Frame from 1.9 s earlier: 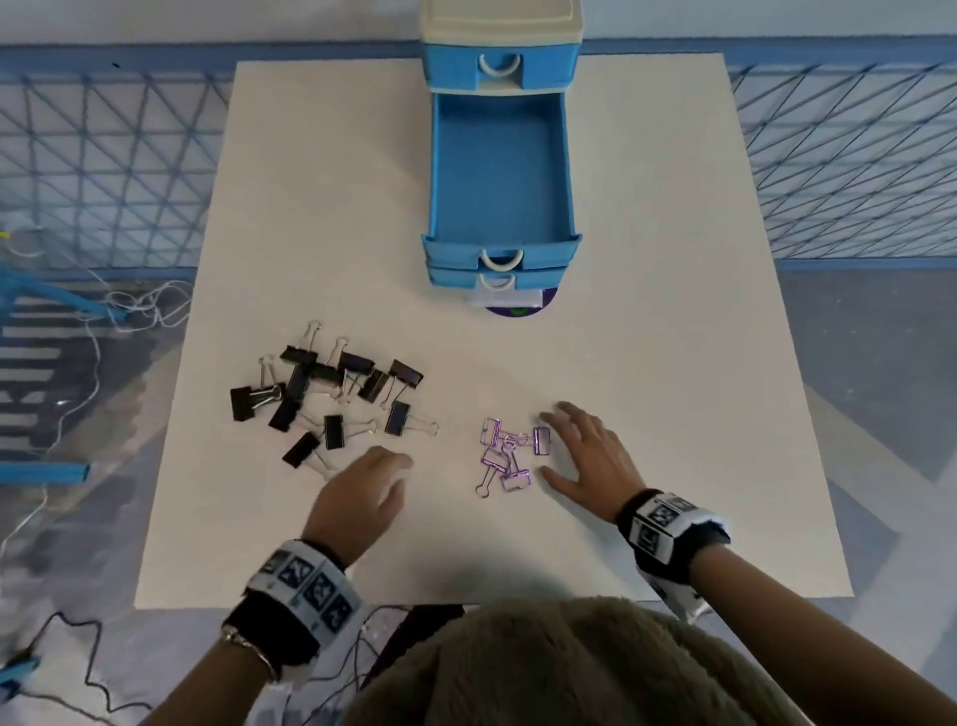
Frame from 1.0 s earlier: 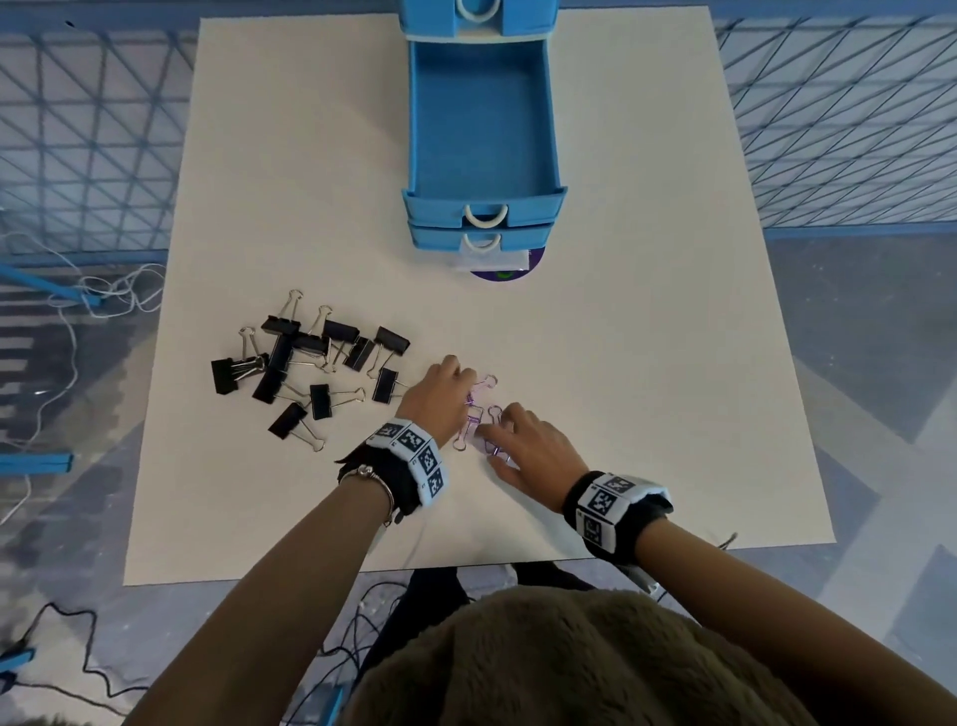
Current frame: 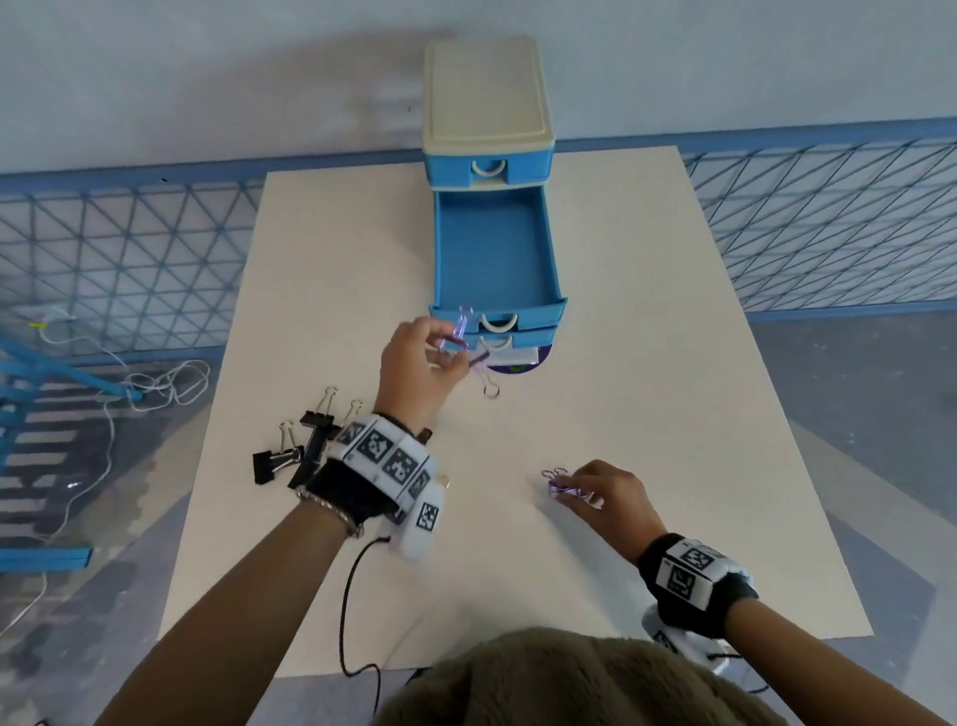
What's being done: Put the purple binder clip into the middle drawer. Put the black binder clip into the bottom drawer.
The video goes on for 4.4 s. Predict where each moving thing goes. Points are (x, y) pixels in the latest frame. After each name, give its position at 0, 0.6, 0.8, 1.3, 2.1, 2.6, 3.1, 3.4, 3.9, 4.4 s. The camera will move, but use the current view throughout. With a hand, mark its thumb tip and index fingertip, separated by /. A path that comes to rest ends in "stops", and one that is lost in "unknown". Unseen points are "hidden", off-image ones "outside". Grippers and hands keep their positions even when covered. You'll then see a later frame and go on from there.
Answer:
blue middle drawer: (495, 257) (495, 257) (495, 257) (495, 257) (494, 247) (493, 230) (496, 208) (491, 214) (486, 204) (486, 204)
purple binder clip: (455, 337) (465, 223) (465, 223) (465, 223) (465, 223) hidden hidden hidden hidden hidden
purple binder clip: (480, 362) (473, 260) (473, 260) (473, 260) (473, 260) (473, 260) hidden hidden hidden hidden
pair of purple binder clips: (564, 486) (525, 245) (503, 248) (503, 248) (503, 248) (503, 248) hidden hidden hidden hidden
left hand: (465, 357)/(454, 338) (450, 278)/(451, 264) (436, 353)/(447, 345) (407, 598)/(403, 585) (403, 618)/(368, 575) (403, 610)/(368, 576) (410, 604)/(377, 586) (398, 614)/(373, 601) (385, 622)/(368, 587) (353, 591)/(355, 571)
right hand: (557, 500)/(551, 488) (533, 272)/(525, 252) (525, 283)/(518, 255) (541, 321)/(559, 283) (531, 283)/(565, 245) (522, 249)/(566, 200) (524, 201)/(568, 172) (522, 202)/(558, 181) (534, 245)/(544, 223) (394, 502)/(399, 456)

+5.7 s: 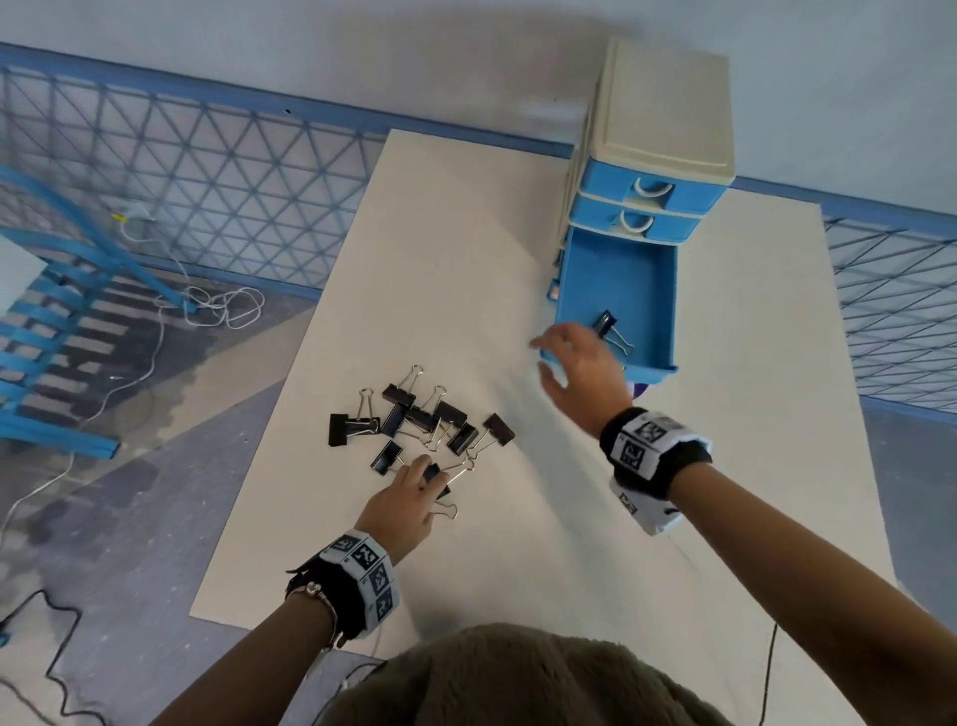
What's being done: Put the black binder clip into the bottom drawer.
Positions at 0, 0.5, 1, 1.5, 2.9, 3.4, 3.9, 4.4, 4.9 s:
black binder clip: (435, 477) (438, 489) (435, 492) (446, 493) (431, 492) (484, 436) (603, 297) (575, 313) (575, 313)
black binder clip: (499, 430) (505, 442) (460, 441) (485, 457) (541, 431) (634, 300) (643, 306) stops
black binder clip: (462, 439) (462, 439) (459, 440) (484, 459) hidden (638, 300) hidden hidden hidden
black binder clip: (450, 415) (450, 415) (450, 415) (450, 415) (450, 415) (450, 415) (450, 415) (450, 415) (479, 448)
left hand: (424, 506)/(448, 470) (406, 578)/(432, 516) (411, 517)/(418, 484) (439, 500)/(444, 473) (438, 504)/(436, 478) (502, 448)/(498, 420) (625, 301)/(603, 267) (451, 438)/(460, 417) (385, 479)/(397, 440)
right hand: (547, 367)/(537, 345) (515, 444)/(496, 415) (450, 448)/(454, 426) (480, 469)/(480, 449) (538, 439)/(543, 442) (620, 313)/(641, 294) (661, 366)/(649, 351) (521, 431)/(516, 412) (487, 454)/(464, 428)

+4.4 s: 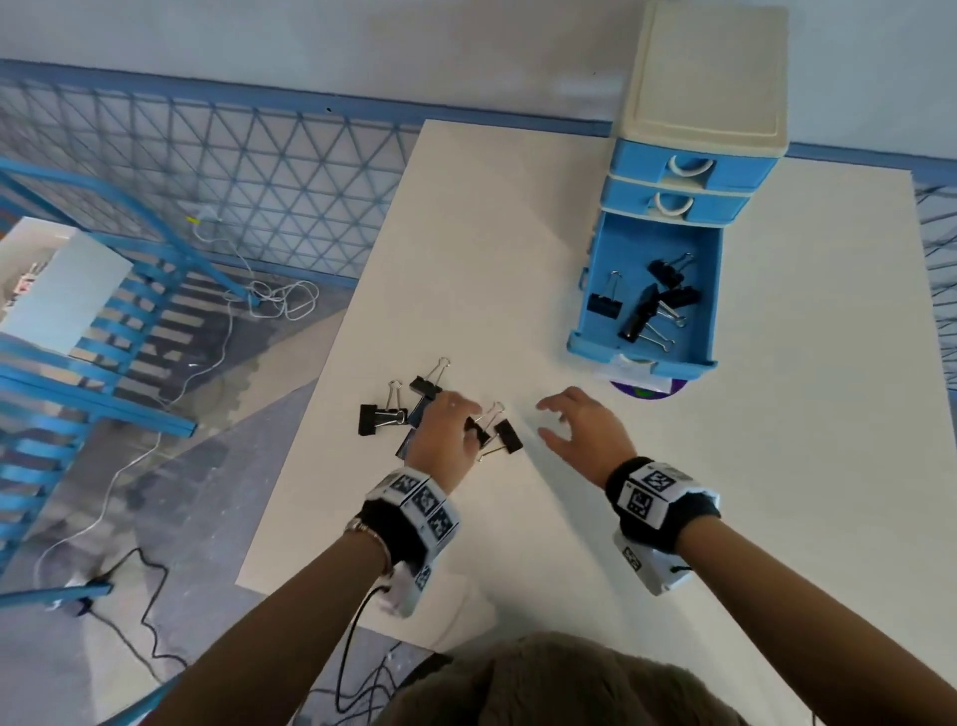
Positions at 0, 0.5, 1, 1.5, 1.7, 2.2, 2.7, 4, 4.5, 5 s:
black binder clip: (508, 436) (504, 443) (475, 426) (479, 443) (492, 454) (558, 413) (685, 296) hidden hidden hidden
black binder clip: (478, 431) (478, 431) (452, 424) (466, 442) (480, 452) (546, 412) hidden hidden hidden hidden
black binder clip: (431, 410) (431, 410) (431, 410) (431, 410) (431, 410) (431, 410) (431, 410) (431, 410) (455, 415) (451, 390)
black binder clip: (407, 445) (409, 440) (404, 465) (412, 459) (415, 457) (423, 451) (484, 440) hidden hidden hidden
black binder clip: (368, 419) (368, 419) (368, 419) (370, 413) (373, 413) (418, 455) (482, 441) hidden hidden hidden
black binder clip: (392, 416) (392, 416) (392, 416) (392, 416) (392, 416) (432, 438) hidden hidden (436, 435) (421, 435)
left hand: (472, 432)/(483, 412) (411, 469)/(423, 432) (406, 476)/(411, 440) (371, 429)/(372, 395) (371, 440)/(383, 401) (416, 468)/(423, 435) (494, 450)/(490, 418) (446, 399)/(460, 371) (434, 452)/(433, 426) (422, 458)/(440, 435)
right hand: (543, 427)/(540, 408) (511, 448)/(489, 422) (470, 437)/(465, 413) (485, 444)/(469, 427) (497, 463)/(483, 437) (537, 432)/(553, 399) (655, 316)/(694, 266) (542, 424)/(539, 399) (458, 419)/(448, 401) (449, 404)/(441, 385)

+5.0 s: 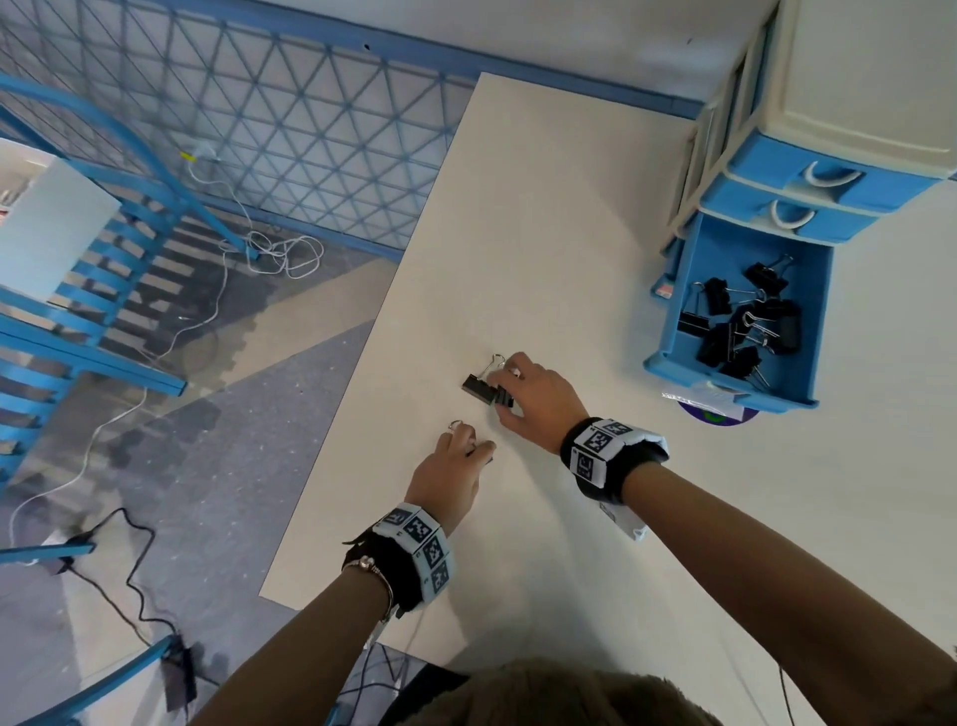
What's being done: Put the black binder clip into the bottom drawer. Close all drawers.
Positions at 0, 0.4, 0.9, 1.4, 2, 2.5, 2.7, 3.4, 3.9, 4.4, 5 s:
blue lower drawer: (746, 314) (746, 314) (746, 314) (746, 314) (746, 314) (746, 314) (746, 314) (746, 314) (750, 310) (749, 295) (742, 276)
black binder clip: (478, 389) (475, 396) (552, 439) (777, 355) hidden hidden hidden hidden hidden hidden hidden
black binder clip: (502, 397) (487, 374) (548, 431) (717, 341) hidden hidden hidden hidden hidden hidden hidden
black binder clip: (470, 446) (461, 472) (463, 483) (665, 423) (735, 343) (729, 345) (718, 349) (723, 357) hidden hidden hidden
left hand: (470, 472)/(489, 448) (447, 517)/(472, 482) (458, 509)/(477, 493) (653, 441)/(680, 418) (708, 346)/(732, 325) (745, 369)/(733, 344) (721, 353)/(720, 333) (680, 380)/(669, 340) (698, 363)/(665, 315) (688, 348)/(654, 313) (701, 288)/(666, 253)
right hand: (505, 417)/(495, 394) (503, 412)/(461, 381) (554, 457)/(546, 419) (761, 381)/(776, 341) (839, 423)/(857, 382) (813, 573)/(839, 515) (823, 566)/(830, 515) (806, 559)/(822, 519) (802, 563)/(838, 513) (800, 562)/(842, 513) (791, 559)/(832, 513)

